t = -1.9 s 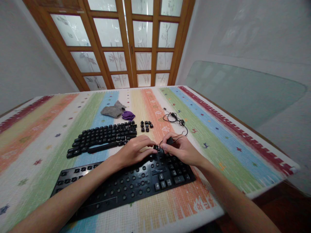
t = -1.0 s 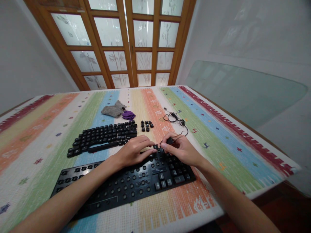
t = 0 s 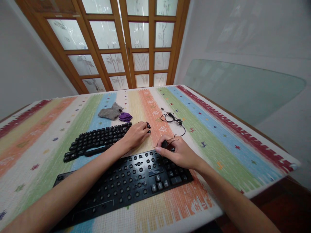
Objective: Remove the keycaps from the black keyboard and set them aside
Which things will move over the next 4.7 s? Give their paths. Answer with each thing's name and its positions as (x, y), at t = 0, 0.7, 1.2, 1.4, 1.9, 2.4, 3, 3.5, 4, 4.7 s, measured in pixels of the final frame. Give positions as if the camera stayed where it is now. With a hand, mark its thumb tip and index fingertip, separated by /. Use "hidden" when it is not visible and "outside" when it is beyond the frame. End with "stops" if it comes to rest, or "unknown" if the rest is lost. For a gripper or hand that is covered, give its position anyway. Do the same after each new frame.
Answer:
wire keycap puller: (166, 144) (166, 144) (165, 144) (165, 144) (165, 144) (165, 144) (164, 145) (165, 143) (172, 161) (160, 179)
left hand: (149, 133)/(147, 133) (151, 132)/(148, 133) (151, 132)/(147, 134) (151, 132)/(147, 134) (150, 132)/(147, 133) (150, 132)/(147, 133) (150, 131)/(148, 132) (145, 150)/(146, 147) (146, 167)/(149, 157) (141, 169)/(147, 160)
right hand: (156, 150)/(158, 151) (155, 150)/(158, 152) (155, 151)/(157, 152) (155, 151)/(157, 152) (155, 151)/(157, 152) (155, 151)/(157, 152) (154, 151)/(157, 152) (156, 150)/(158, 151) (161, 166)/(167, 171) (149, 186)/(153, 188)

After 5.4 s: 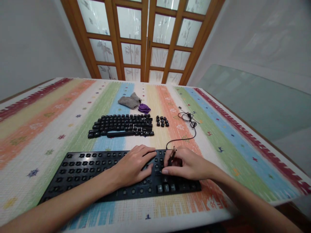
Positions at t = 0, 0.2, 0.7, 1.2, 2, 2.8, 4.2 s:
wire keycap puller: (171, 160) (171, 157) (180, 138) (187, 137) (186, 134) (187, 134) (179, 182)
black keycap: hidden hidden (170, 155) (172, 145) (166, 138) (162, 128) (163, 127)
left hand: (152, 165)/(160, 157) (152, 165)/(159, 156) (161, 162)/(165, 150) (176, 152)/(175, 144) (166, 139)/(171, 140) (162, 129)/(164, 129) (161, 157)/(165, 157)
right hand: (162, 173)/(165, 170) (162, 170)/(166, 166) (171, 147)/(173, 147) (181, 141)/(179, 141) (178, 135)/(178, 137) (180, 134)/(179, 137) (167, 201)/(167, 191)

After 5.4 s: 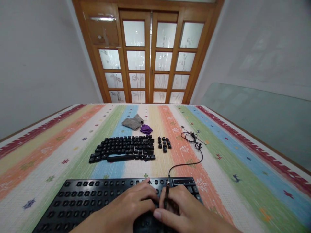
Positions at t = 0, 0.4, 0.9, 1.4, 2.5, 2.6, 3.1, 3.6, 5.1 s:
wire keycap puller: (166, 196) (171, 192) (176, 183) (177, 183) (180, 184) (181, 184) (184, 180) (185, 178) (185, 191)
black keycap: hidden hidden hidden hidden (162, 204) (163, 203) (161, 184) (157, 153) (161, 152)
left hand: outside/(164, 218) (161, 232)/(167, 219) (154, 205)/(165, 198) (155, 201)/(166, 195) (169, 218)/(166, 208) (169, 218)/(166, 205) (165, 193)/(168, 183) (157, 156)/(161, 155) (163, 157)/(163, 154)
right hand: (156, 215)/(157, 215) (159, 207)/(161, 208) (164, 187)/(165, 191) (165, 188)/(166, 190) (168, 194)/(170, 194) (169, 193)/(170, 193) (172, 182)/(172, 186) (173, 180)/(173, 184) (174, 199)/(177, 201)

